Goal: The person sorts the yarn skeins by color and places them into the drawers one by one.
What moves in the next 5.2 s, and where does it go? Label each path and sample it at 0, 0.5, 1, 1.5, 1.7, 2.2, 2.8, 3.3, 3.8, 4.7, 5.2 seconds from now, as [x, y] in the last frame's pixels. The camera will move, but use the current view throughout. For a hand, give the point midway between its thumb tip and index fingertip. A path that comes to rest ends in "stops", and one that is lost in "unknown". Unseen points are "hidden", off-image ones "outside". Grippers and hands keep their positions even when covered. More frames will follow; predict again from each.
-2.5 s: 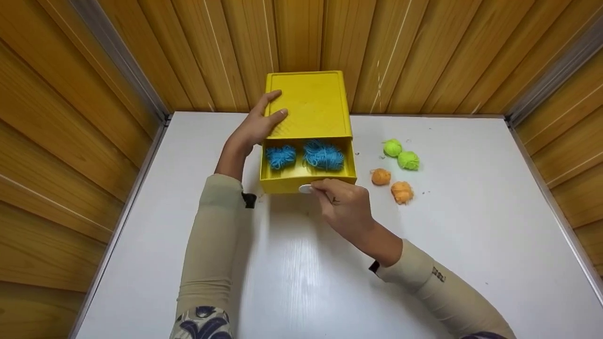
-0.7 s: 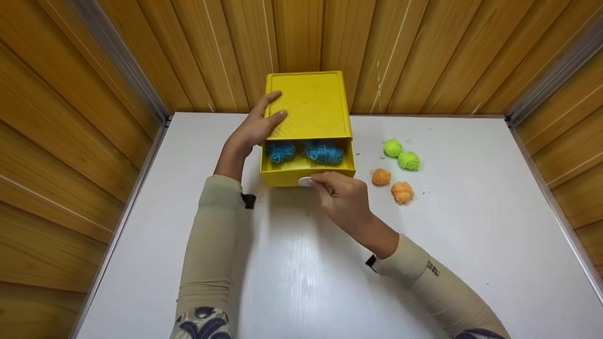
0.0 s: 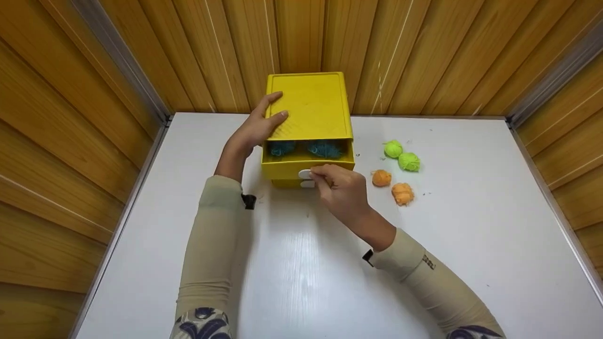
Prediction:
yellow plastic drawer with white handle: [307, 162] [307, 159] [307, 155] [307, 150] stops
right hand: [315, 176] [315, 170] [315, 162] [315, 154] [315, 153] [315, 152] [315, 153] [317, 155] [325, 164] [316, 171] [316, 170]

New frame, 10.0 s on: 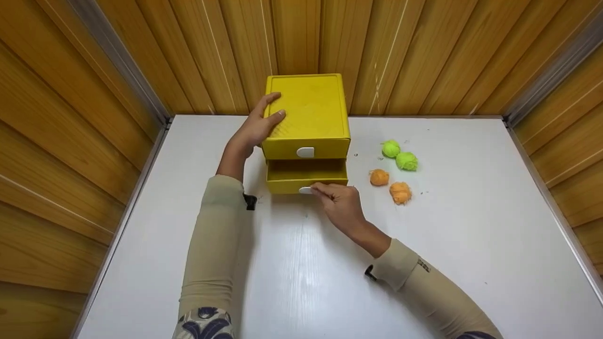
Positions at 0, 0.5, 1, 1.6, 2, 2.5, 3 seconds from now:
right hand: [315, 192] [316, 201] [316, 207] [317, 213] [319, 212] [335, 201] [360, 187]

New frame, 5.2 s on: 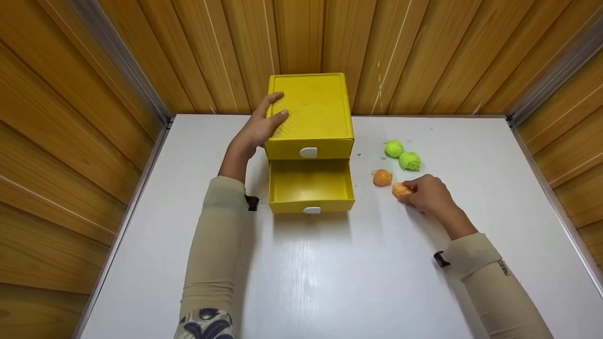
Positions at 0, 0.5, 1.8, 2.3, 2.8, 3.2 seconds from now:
larger orange yarn skein: [402, 192] [402, 192] [401, 179] [384, 175] [366, 173] [340, 172]
right hand: [407, 194] [406, 194] [405, 181] [389, 177] [370, 179] [344, 177]

